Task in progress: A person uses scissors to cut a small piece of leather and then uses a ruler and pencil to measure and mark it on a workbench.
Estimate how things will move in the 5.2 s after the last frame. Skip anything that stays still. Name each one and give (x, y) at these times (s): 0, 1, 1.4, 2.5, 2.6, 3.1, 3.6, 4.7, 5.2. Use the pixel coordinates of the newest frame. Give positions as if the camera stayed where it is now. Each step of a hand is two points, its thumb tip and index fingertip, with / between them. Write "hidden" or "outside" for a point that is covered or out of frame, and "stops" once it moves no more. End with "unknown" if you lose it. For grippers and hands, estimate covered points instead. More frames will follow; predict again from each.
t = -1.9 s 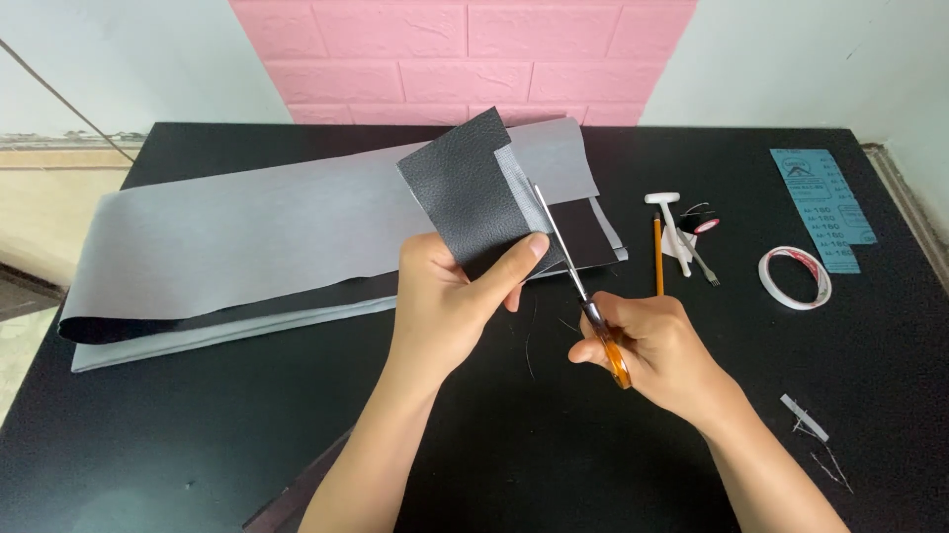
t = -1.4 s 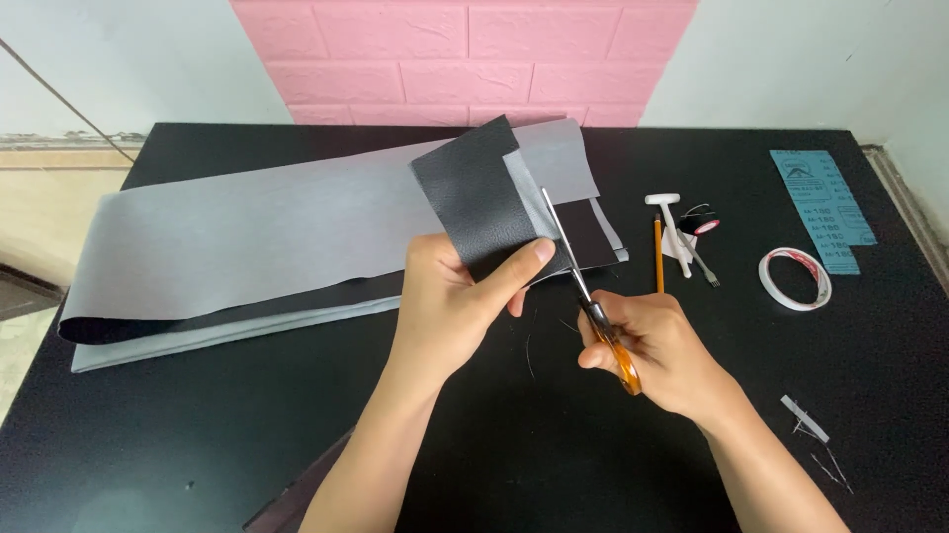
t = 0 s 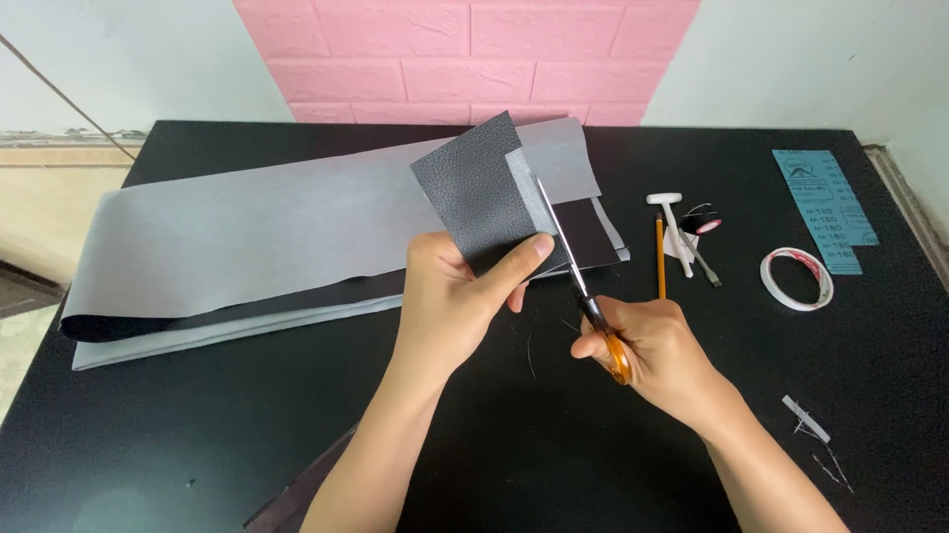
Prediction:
small black leather piece with gray strip: (488, 197) (539, 239) (579, 232) (524, 258) (524, 258) (519, 256) stops
orange-handled scissors: (581, 286) (683, 226) (709, 206) (595, 295) (595, 295) (595, 298) stops
left hand: (551, 243)/(529, 296) (605, 260)/(596, 255) (564, 236)/(554, 233) (472, 252)/(467, 245) (472, 252)/(467, 245) (473, 251)/(468, 246) (478, 251)/(473, 249) (486, 249)/(483, 254) (497, 241)/(493, 251)
right hand: (564, 338)/(590, 354) (604, 265)/(608, 268) (629, 249)/(637, 260) (580, 326)/(589, 341) (582, 326)/(591, 340) (581, 334)/(589, 347) (582, 329)/(595, 344) (580, 326)/(593, 342) (576, 322)/(593, 346)

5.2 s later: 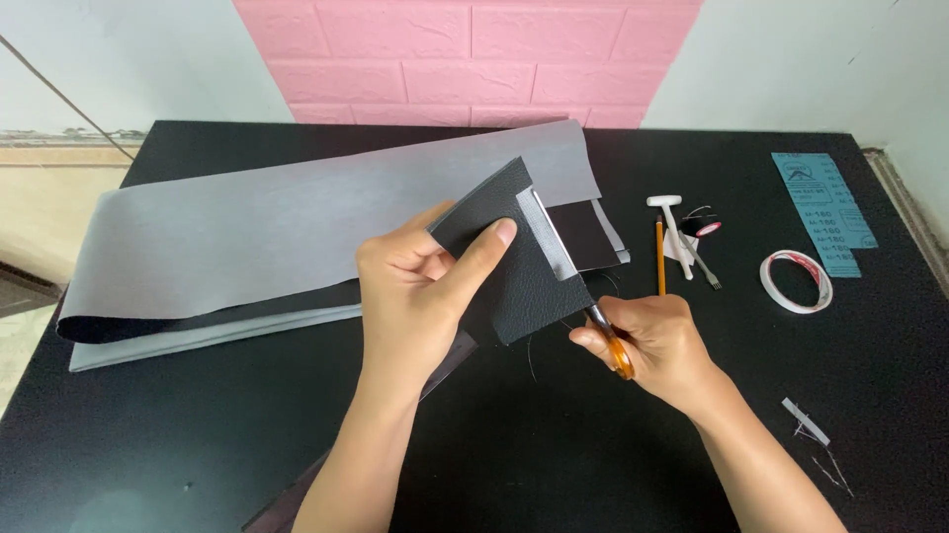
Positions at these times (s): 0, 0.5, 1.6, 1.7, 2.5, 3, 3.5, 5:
small black leather piece with gray strip: (515, 256) (519, 259) (559, 271) (543, 251) (595, 245) (596, 244) (522, 252) (588, 306)
orange-handled scissors: (589, 299) (594, 295) (621, 267) (667, 221) (759, 215) (775, 233) (688, 293) (630, 270)
left hand: (499, 242)/(495, 251) (512, 247)/(505, 247) (549, 256)/(549, 262) (527, 239)/(526, 235) (587, 239)/(585, 229) (580, 234)/(582, 226) (475, 229)/(497, 236) (568, 251)/(588, 262)
right hand: (576, 324)/(594, 347) (576, 334)/(594, 353) (590, 317)/(593, 323) (639, 271)/(604, 273) (656, 242)/(666, 273) (656, 242)/(657, 267) (577, 292)/(570, 322) (573, 354)/(571, 346)

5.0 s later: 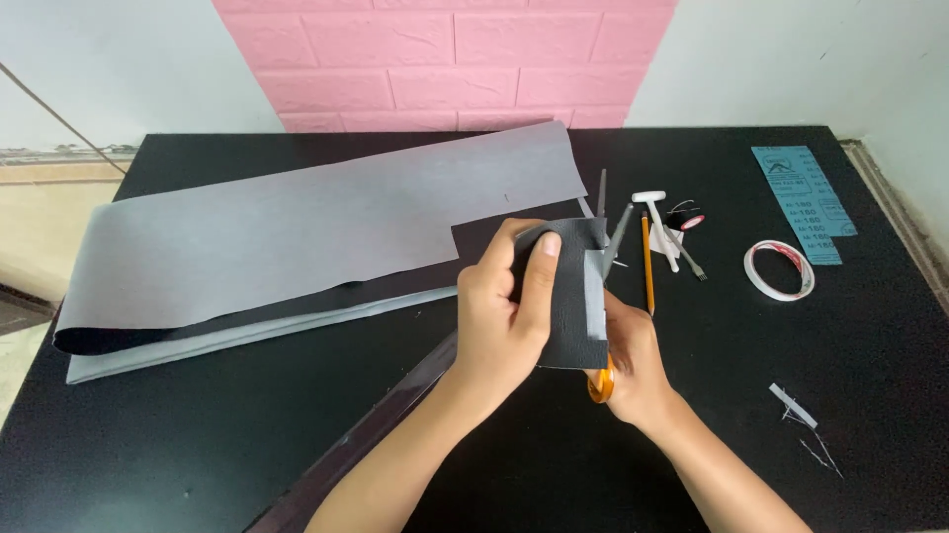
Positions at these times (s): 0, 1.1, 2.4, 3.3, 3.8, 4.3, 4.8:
small black leather piece with gray strip: (568, 293) (577, 295) (526, 264) (491, 289) (445, 266) (436, 265) (512, 310)
orange-handled scissors: (609, 259) (612, 257) (614, 202) (562, 248) (546, 234) stops
left hand: (547, 241)/(567, 252) (550, 246)/(572, 260) (483, 269)/(487, 264) (463, 297)/(462, 289) (421, 284)/(419, 277) (413, 282)/(408, 276) (482, 312)/(481, 305)
right hand: (557, 341)/(556, 336) (569, 334)/(581, 370) (567, 259)/(587, 264) (535, 280)/(546, 277) (552, 260)/(573, 235) (582, 339)/(620, 306) (583, 316)/(571, 305)

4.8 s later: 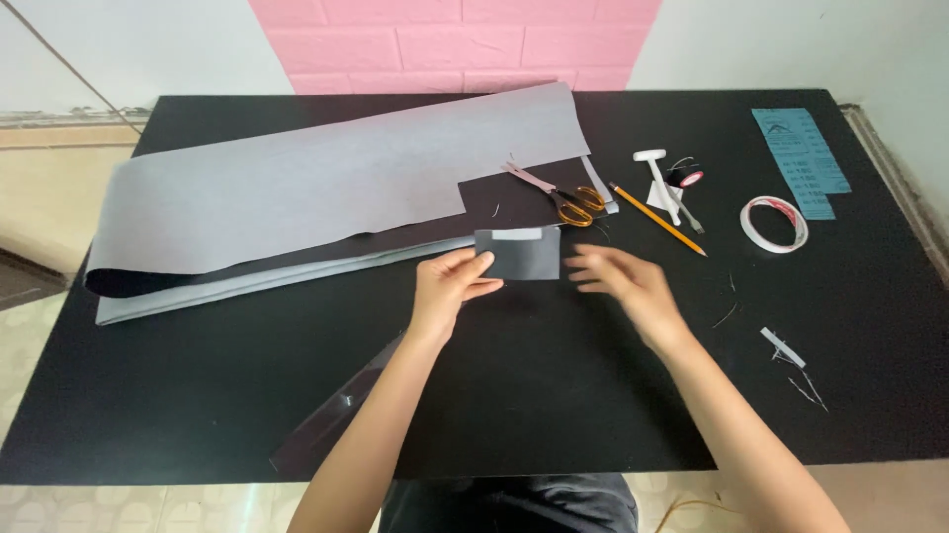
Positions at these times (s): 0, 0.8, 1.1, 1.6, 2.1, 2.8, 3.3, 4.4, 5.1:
small black leather piece with gray strip: (519, 253) (517, 263) (520, 263) (547, 274) (539, 276) stops
translucent purple ruler: (369, 378) (369, 378) (369, 378) (369, 378) (369, 378) (369, 378) (369, 378) (398, 358) (400, 356)
left hand: (491, 255)/(490, 250) (490, 267)/(486, 266) (494, 269)/(489, 265) (574, 315)/(556, 274) (589, 352)/(571, 293) (578, 347)/(572, 291) (578, 368)/(570, 289) (578, 340)/(556, 313) (580, 341)/(568, 284)
right hand: (587, 254)/(575, 250) (556, 256)/(552, 251) (561, 255)/(557, 251) (575, 266)/(571, 262) (595, 241)/(591, 238) (435, 341)/(426, 345) (407, 347)/(380, 328) (466, 313)/(405, 283) (465, 285)/(416, 248)

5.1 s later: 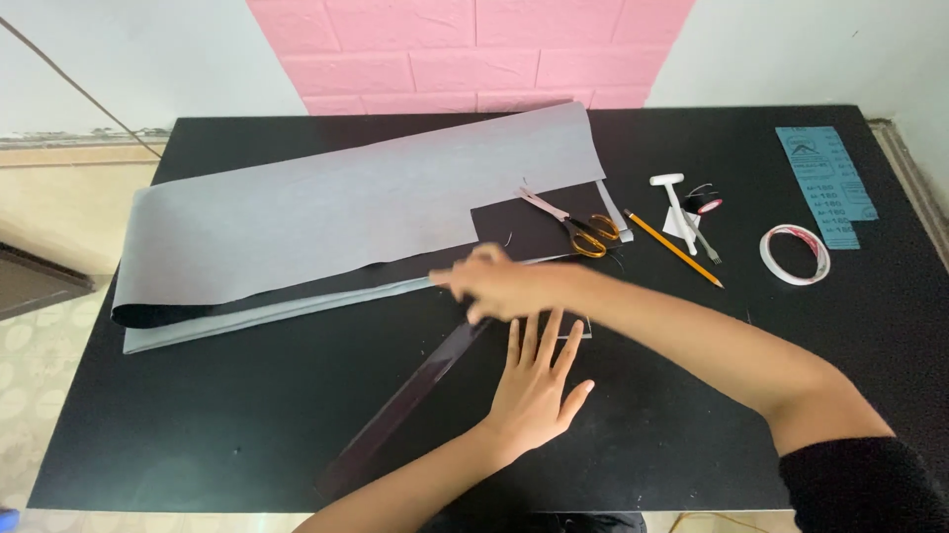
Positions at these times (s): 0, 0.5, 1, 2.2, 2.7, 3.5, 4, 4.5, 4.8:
small black leather piece with gray strip: (555, 326) (555, 326) (555, 326) (555, 315) (555, 318) (557, 299) (558, 288) stops
translucent purple ruler: (414, 392) (415, 384) (408, 395) (594, 282) (592, 282) (599, 257) stops
left hand: (593, 382)/(581, 324) (408, 404)/(386, 396) (416, 475)/(380, 412) (533, 337)/(545, 321) (530, 323)/(519, 286) (530, 309)/(521, 292) (528, 293)/(519, 284) stops
right hand: (478, 319)/(429, 281) (565, 304)/(550, 276) (465, 413)/(447, 344) (590, 311)/(599, 291) (588, 313)/(595, 292) (593, 280)/(592, 263) (587, 281)/(584, 277) stops

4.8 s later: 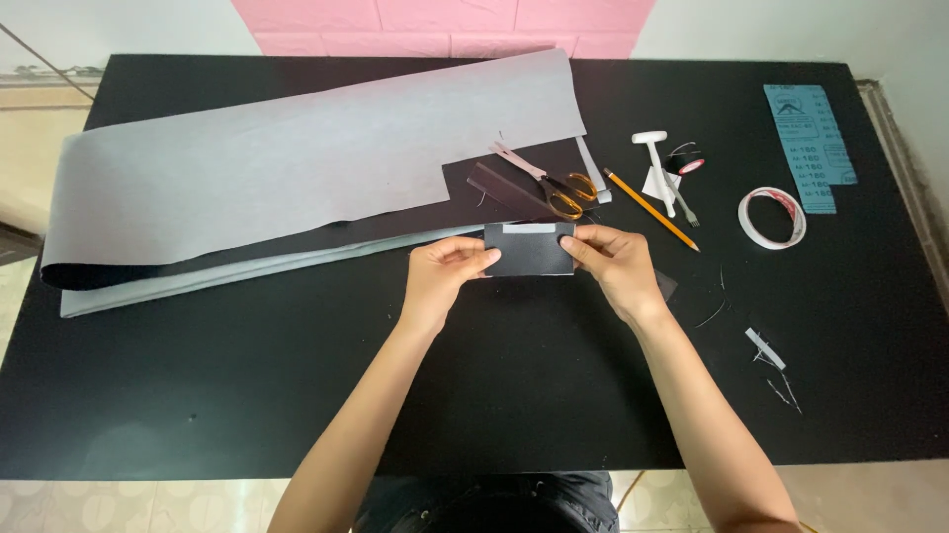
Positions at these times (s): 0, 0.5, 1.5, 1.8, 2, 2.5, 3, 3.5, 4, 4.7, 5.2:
small black leather piece with gray strip: (529, 250) (527, 247) (529, 257) (516, 279) stops
translucent purple ruler: (549, 216) (549, 216) (549, 216) (549, 216) (549, 216) (567, 233) (559, 220) (536, 267) (534, 253) (537, 211) (534, 196)
left hand: (498, 255)/(489, 246) (496, 255)/(486, 243) (501, 263)/(489, 252) (481, 279)/(460, 253) (557, 336)/(541, 281) (550, 343)/(538, 292) (550, 343)/(539, 291) (544, 340)/(539, 291) stops
right hand: (560, 241)/(558, 237) (562, 245)/(560, 242) (566, 249)/(563, 243) (548, 268)/(546, 262) (549, 270)/(548, 264) (603, 263)/(608, 246) (602, 263)/(599, 230) (575, 291)/(562, 264) (573, 279)/(559, 261) (574, 279)/(566, 263) (574, 276)/(569, 262)

